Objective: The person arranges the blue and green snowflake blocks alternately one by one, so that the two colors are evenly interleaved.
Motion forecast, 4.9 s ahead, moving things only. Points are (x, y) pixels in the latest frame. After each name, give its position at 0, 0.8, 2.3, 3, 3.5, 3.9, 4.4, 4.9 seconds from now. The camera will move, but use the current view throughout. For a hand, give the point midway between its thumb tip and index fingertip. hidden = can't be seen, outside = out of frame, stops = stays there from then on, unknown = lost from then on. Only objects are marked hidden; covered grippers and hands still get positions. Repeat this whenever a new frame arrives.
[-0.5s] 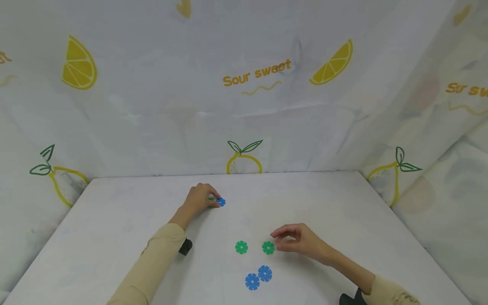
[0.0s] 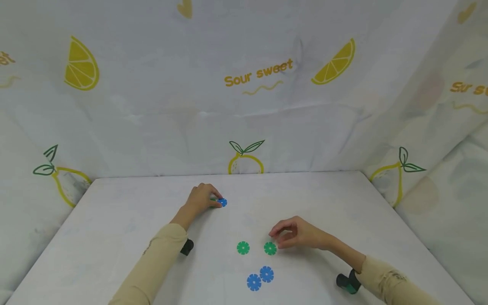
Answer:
green snowflake block: (270, 248) (270, 249) (269, 224) (255, 209) (239, 199) (237, 200) stops
right hand: (281, 243) (275, 250) (274, 226) (261, 211) (245, 201) stops

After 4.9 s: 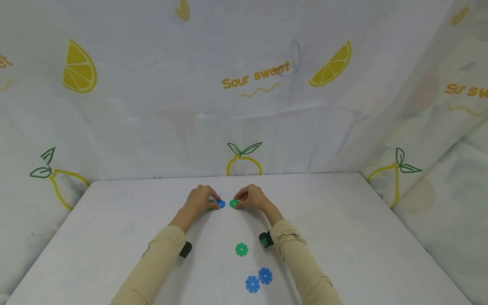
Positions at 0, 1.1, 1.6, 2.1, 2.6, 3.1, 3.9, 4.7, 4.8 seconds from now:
left hand: (225, 205) (225, 205) (225, 206) (226, 205) (232, 203) stops
right hand: (240, 204) (237, 204) (236, 204) (236, 204) (247, 196) (260, 208) (272, 250) (275, 272) (274, 272)

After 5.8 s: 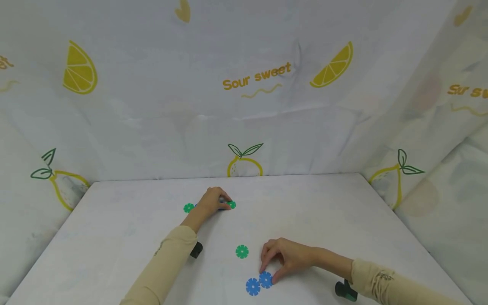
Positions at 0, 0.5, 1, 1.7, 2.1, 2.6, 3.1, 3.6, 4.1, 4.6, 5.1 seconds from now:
blue snowflake block: (265, 280) (266, 275) (270, 249) (273, 222) (271, 209) (260, 203) (249, 203) (243, 204) stops
right hand: (270, 278) (270, 276) (277, 251) (279, 224) (278, 212) (267, 204) (255, 203) (250, 204) stops

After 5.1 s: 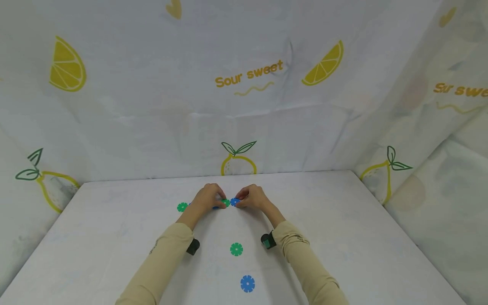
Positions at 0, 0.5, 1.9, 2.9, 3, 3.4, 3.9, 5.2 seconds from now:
green snowflake block: (236, 249) (236, 249) (236, 249) (236, 249) (236, 249) (236, 249) (235, 250) (244, 230)
right hand: (242, 203) (242, 203) (246, 205) (256, 244) (254, 245) (248, 248) (241, 249) (252, 231)

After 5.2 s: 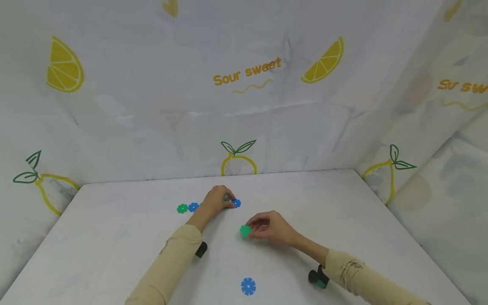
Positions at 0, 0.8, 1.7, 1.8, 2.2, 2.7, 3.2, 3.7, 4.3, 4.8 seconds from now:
green snowflake block: (246, 231) (256, 212) (254, 201) (252, 201) (250, 201) (248, 201) stops
right hand: (253, 233) (265, 214) (263, 202) (261, 202) (258, 201) (256, 202) stops

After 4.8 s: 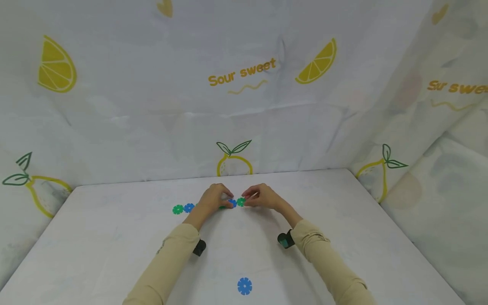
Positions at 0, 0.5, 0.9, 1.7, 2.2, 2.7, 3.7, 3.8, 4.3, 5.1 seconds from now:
blue snowflake block: (244, 286) (244, 286) (244, 286) (244, 286) (244, 286) (244, 286) (246, 287) (245, 286) (247, 276) (254, 245)
right hand: (250, 201) (256, 219) (253, 248) (248, 273) (247, 281) (245, 284) (250, 285) (249, 285) (252, 276) (262, 245)

